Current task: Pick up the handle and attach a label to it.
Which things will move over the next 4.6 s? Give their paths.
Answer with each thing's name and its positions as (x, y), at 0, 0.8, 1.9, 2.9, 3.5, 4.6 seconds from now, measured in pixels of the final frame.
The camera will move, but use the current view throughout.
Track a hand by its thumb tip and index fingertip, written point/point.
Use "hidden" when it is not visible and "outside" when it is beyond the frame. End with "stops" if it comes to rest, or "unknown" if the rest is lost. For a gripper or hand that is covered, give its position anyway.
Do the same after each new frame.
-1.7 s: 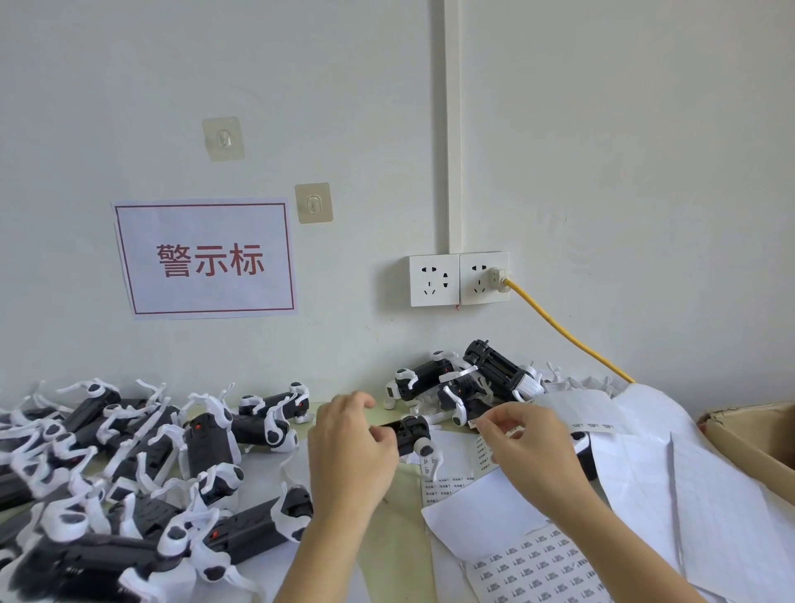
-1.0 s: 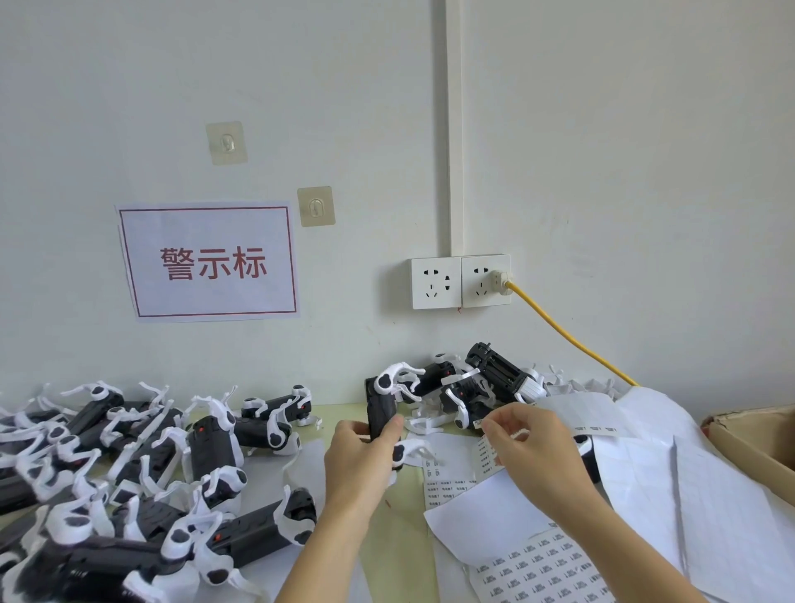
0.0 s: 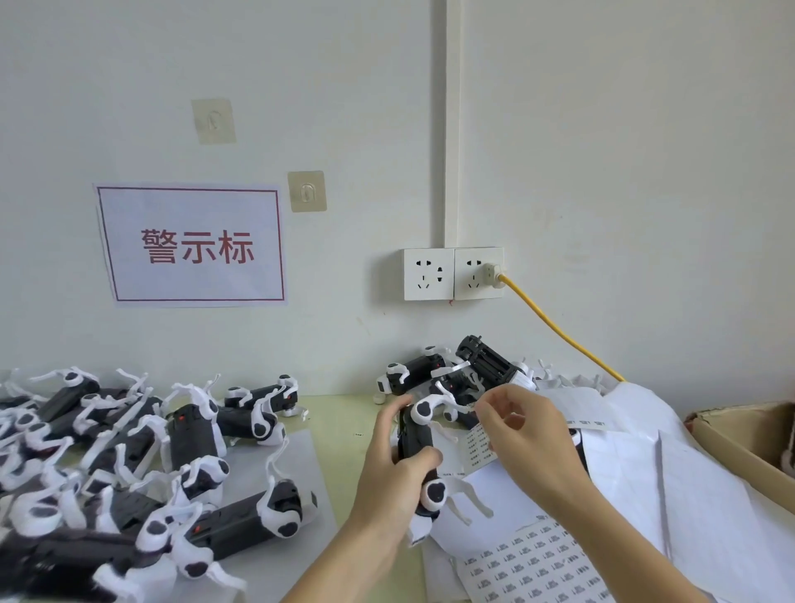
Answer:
black handle with white legs: (417, 454) (423, 465) (433, 460) stops
small white label sticker: (471, 408) (447, 425) (445, 443) (443, 443) (446, 442) hidden
left hand: (436, 458)/(424, 396) (422, 434)/(436, 403) (439, 449)/(446, 394) (438, 448)/(445, 393) (439, 447)/(448, 392) (449, 451)/(451, 401)
right hand: (477, 400)/(474, 412) (450, 423)/(455, 439) (449, 438)/(457, 453) (447, 434)/(455, 452) (451, 435)/(453, 449) (442, 438)/(446, 450)

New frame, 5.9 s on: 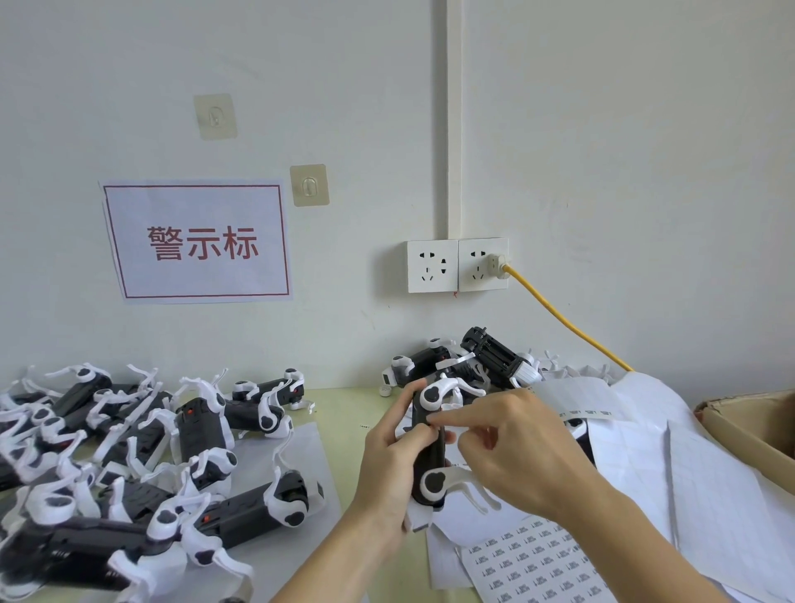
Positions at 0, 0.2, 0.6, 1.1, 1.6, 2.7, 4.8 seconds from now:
black handle with white legs: (429, 446) (424, 444) (422, 442) (429, 444) (432, 441) (445, 393) outside
small white label sticker: hidden hidden (425, 416) (427, 423) (430, 430) (462, 393) hidden
left hand: (443, 429)/(442, 381) (439, 413)/(432, 383) (430, 411)/(435, 382) (445, 431)/(436, 375) (463, 440)/(446, 367) (387, 398)/(407, 399) (431, 426)/(480, 458)
right hand: (474, 430)/(420, 415) (480, 417)/(440, 405) (462, 416)/(436, 425) (498, 389)/(479, 370) (443, 409)/(432, 360) (485, 357)/(479, 367) outside/(791, 352)

